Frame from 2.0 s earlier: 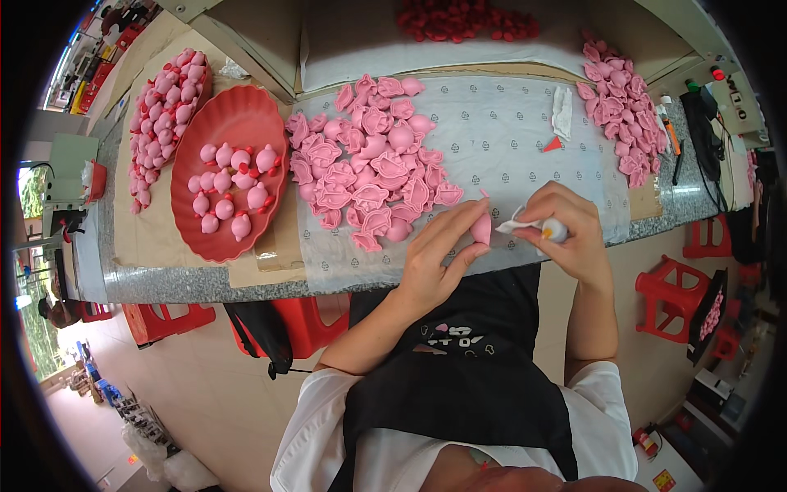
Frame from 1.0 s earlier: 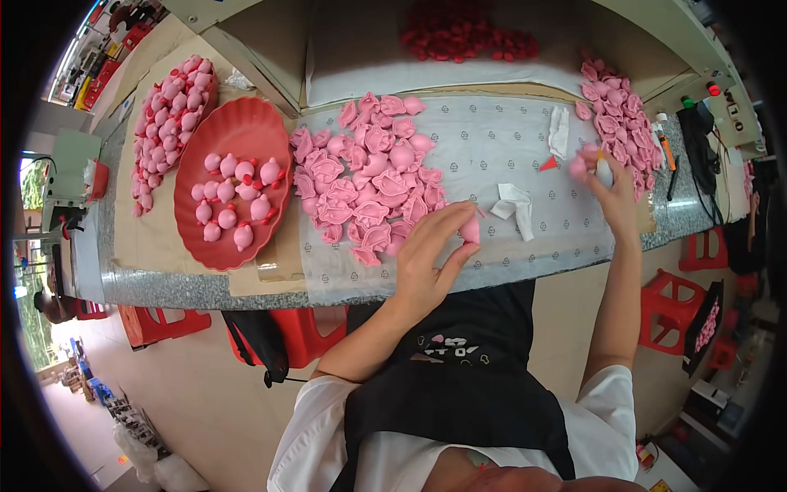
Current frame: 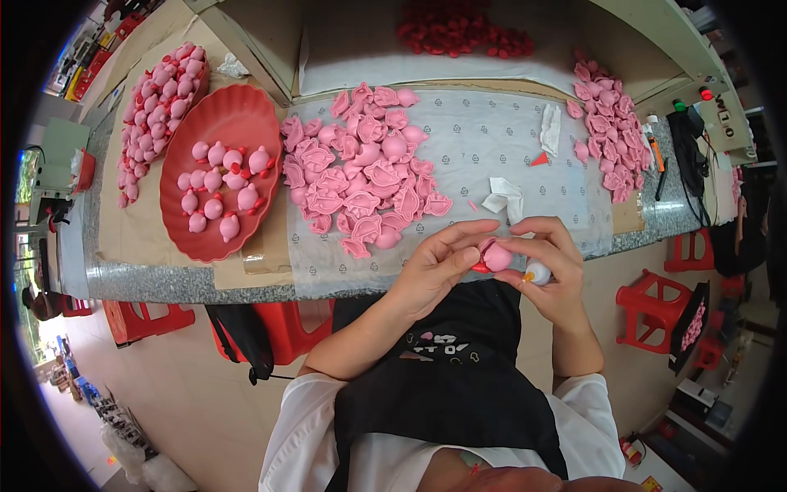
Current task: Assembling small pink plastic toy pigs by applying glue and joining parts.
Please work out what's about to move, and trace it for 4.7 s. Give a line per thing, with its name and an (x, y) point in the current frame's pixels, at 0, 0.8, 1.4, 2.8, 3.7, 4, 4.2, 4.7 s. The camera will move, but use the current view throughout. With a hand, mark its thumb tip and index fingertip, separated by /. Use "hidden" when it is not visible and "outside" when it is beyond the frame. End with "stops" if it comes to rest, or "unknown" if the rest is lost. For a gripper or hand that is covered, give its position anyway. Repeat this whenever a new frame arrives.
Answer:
glue bottle with orange nozzle: (537, 273) (535, 278) (511, 260) (508, 303) (526, 279) (524, 275) (527, 273) (534, 266)
pink pig half with red feet: (486, 256) (496, 276) (482, 270) (478, 280) (473, 271) (475, 274) (478, 273) (460, 266)
pink pig half shell: (498, 257) (503, 277) (494, 268) (482, 280) (476, 272) (479, 274) (482, 273) (464, 265)
left hand: (474, 249)/(490, 222) (489, 291)/(499, 228) (475, 288)/(496, 254) (474, 291)/(473, 277) (456, 279)/(454, 269) (467, 287)/(462, 278) (471, 293)/(469, 265) (469, 286)/(469, 249)
right hand: (500, 277)/(508, 242) (500, 302)/(498, 261) (501, 275)/(475, 257) (469, 290)/(490, 265) (484, 291)/(496, 277) (489, 293)/(502, 277) (492, 289)/(502, 274) (494, 281)/(499, 238)

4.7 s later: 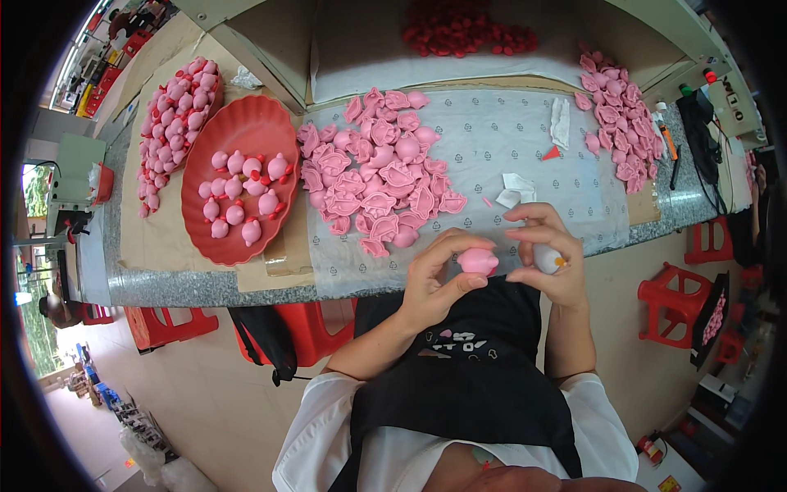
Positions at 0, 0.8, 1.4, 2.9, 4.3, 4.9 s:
glue bottle with orange nozzle: (548, 258) (514, 243) (583, 227) (533, 251) (544, 271) (531, 280)
crumpled white tissue: (516, 191) (469, 244) (559, 217) (516, 179) stops
pink pig half with red feet: (476, 261) (475, 256) (475, 252) (490, 252) (496, 264) (490, 260)
pink pig half shell: (480, 260) (478, 253) (477, 247) (496, 248) (500, 263) (493, 258)
left hand: (486, 280)/(484, 244) (450, 238)/(477, 226) (475, 262)/(487, 239) (466, 228)/(504, 236) (486, 280)/(484, 260) (480, 270)/(478, 244)
right hand: (510, 275)/(513, 232) (479, 248)/(482, 234) (553, 220)/(559, 209) (494, 269)/(491, 231) (503, 277)/(517, 264) (488, 276)/(504, 252)

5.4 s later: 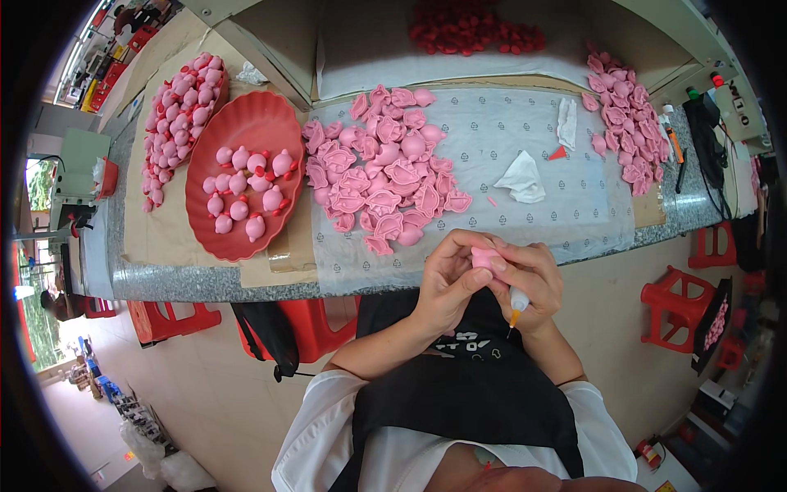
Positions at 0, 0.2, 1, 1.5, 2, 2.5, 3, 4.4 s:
glue bottle with orange nozzle: (519, 299) (516, 296) (533, 267) (635, 371) (616, 395) (532, 63) (503, 51) (533, 251)
pink pig half with red feet: (484, 260) (482, 256) (494, 247) (454, 218) (430, 203) (248, 188) (253, 195) (253, 195)
pink pig half shell: (489, 257) (487, 253) (499, 246) (456, 214) (434, 199) (251, 186) (253, 194) (253, 194)
left hand: (486, 274)/(487, 246) (487, 264)/(486, 239) (492, 261)/(484, 232) (442, 223)/(451, 193) (411, 203)/(437, 185) (273, 189)/(252, 169) (387, 164)/(378, 145) (486, 237)/(488, 221)
right hand: (481, 275)/(496, 260) (483, 267)/(497, 253) (493, 261)/(504, 236) (582, 396)/(619, 343) (612, 455)/(614, 451) (510, 67)/(512, 60) (491, 57)/(498, 45) (495, 244)/(504, 221)

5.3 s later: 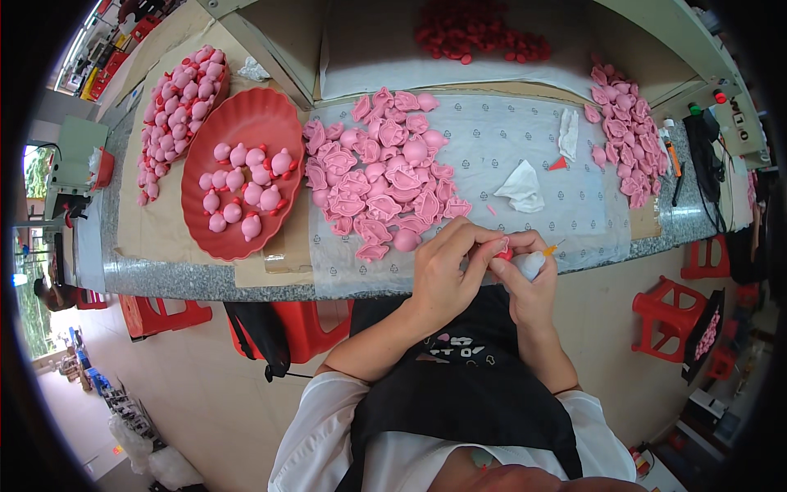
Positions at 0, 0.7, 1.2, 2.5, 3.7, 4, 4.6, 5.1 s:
glue bottle with orange nozzle: (529, 264) (530, 256) (602, 280) (555, 323) (550, 322) (560, 316) (571, 306) (577, 310)
pink pig half shell: (502, 247) (493, 248) (490, 243) (505, 261) (506, 261) (507, 262) (499, 258) (498, 256)
red plastic feet piece: (504, 255) (498, 265) (485, 262) (495, 280) (496, 280) (498, 281) (493, 275) (494, 274)
left hand: (494, 243)/(496, 235) (480, 268)/(495, 233) (461, 243)/(492, 219) (480, 263)/(509, 244) (480, 265)/(510, 244) (481, 266)/(511, 245) (474, 263)/(504, 239) (471, 262)/(501, 235)
right hand: (493, 260)/(504, 245) (508, 268)/(517, 249) (583, 294)/(612, 255) (507, 340)/(569, 314) (504, 336)/(565, 315) (511, 328)/(570, 305) (529, 316)/(585, 296) (532, 322)/(592, 298)

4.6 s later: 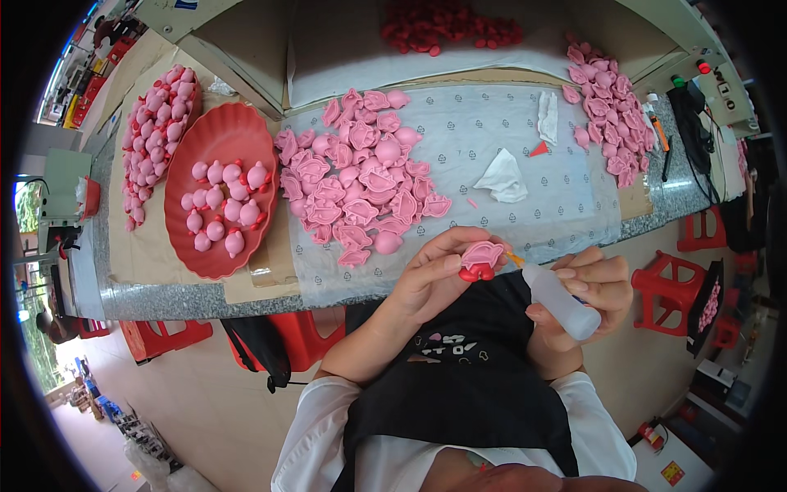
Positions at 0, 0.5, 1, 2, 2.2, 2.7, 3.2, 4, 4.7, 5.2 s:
glue bottle with orange nozzle: (559, 300) (566, 304) (556, 302) (553, 308) (545, 311) (547, 313) (554, 316) (553, 309) (541, 322) (533, 324)
right hand: (516, 313)/(574, 288) (519, 319)/(581, 290) (508, 314)/(567, 291) (513, 322)/(574, 299) (502, 326)/(560, 301) (500, 330)/(559, 303) (505, 336)/(567, 305) (510, 328)/(572, 299) (494, 342)/(553, 313) (492, 347)/(555, 315)

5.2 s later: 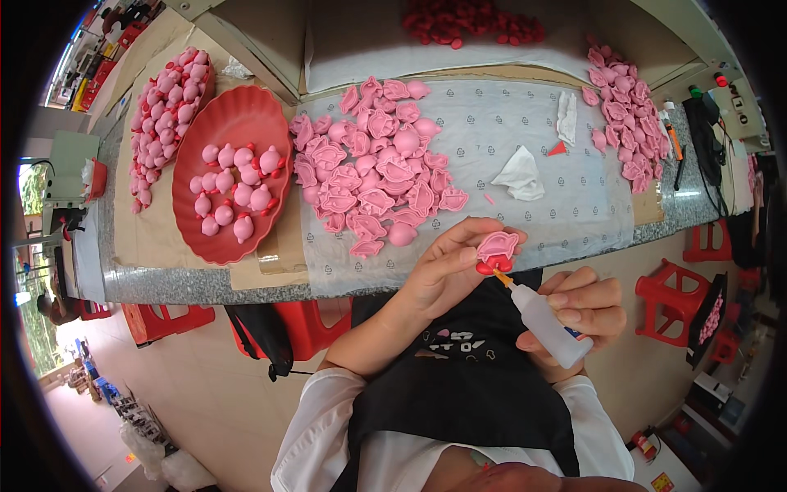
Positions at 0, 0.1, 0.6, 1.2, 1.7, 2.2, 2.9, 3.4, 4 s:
glue bottle with orange nozzle: (548, 325) (549, 323) (550, 318) (558, 317) (633, 221) (603, 147) (561, 257) (559, 258) (537, 256)
pink pig half shell: (498, 245) (498, 245) hidden hidden (463, 225) (489, 221) (509, 242) (512, 253) (507, 261)
red plastic feet piece: (493, 264) (495, 265) hidden hidden (461, 247) (487, 241) (504, 257) (508, 272) (514, 280)
pink pig half shell: (599, 139) (599, 139) (599, 139) (599, 139) (599, 139) (594, 139) (522, 247) (522, 256) (520, 262)
right hand: (506, 346)/(571, 316) (500, 342)/(560, 317) (505, 339)/(569, 310) (507, 339)/(569, 309) (624, 218)/(637, 204) (596, 150)/(608, 138) (524, 266)/(532, 231) (522, 275)/(528, 230) (527, 266)/(506, 251)

